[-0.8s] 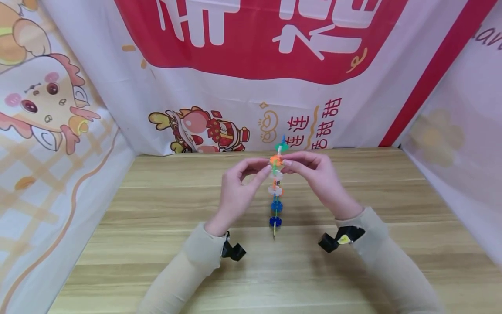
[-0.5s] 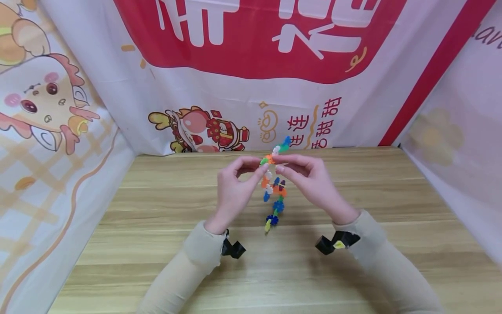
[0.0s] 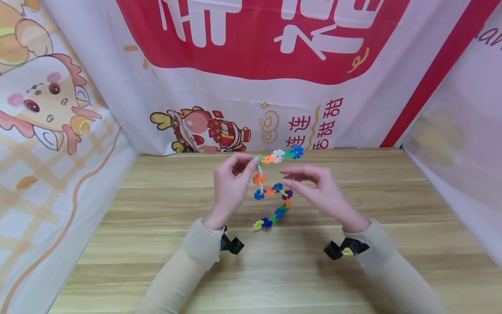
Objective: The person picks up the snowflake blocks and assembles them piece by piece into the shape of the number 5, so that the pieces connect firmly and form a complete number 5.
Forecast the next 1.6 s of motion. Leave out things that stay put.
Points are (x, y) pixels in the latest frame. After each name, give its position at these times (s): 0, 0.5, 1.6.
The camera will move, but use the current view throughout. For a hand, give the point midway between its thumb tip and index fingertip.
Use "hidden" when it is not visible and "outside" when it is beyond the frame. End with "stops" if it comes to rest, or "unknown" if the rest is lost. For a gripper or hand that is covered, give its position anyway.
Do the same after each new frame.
right hand: (279, 177) (285, 199) (285, 206)

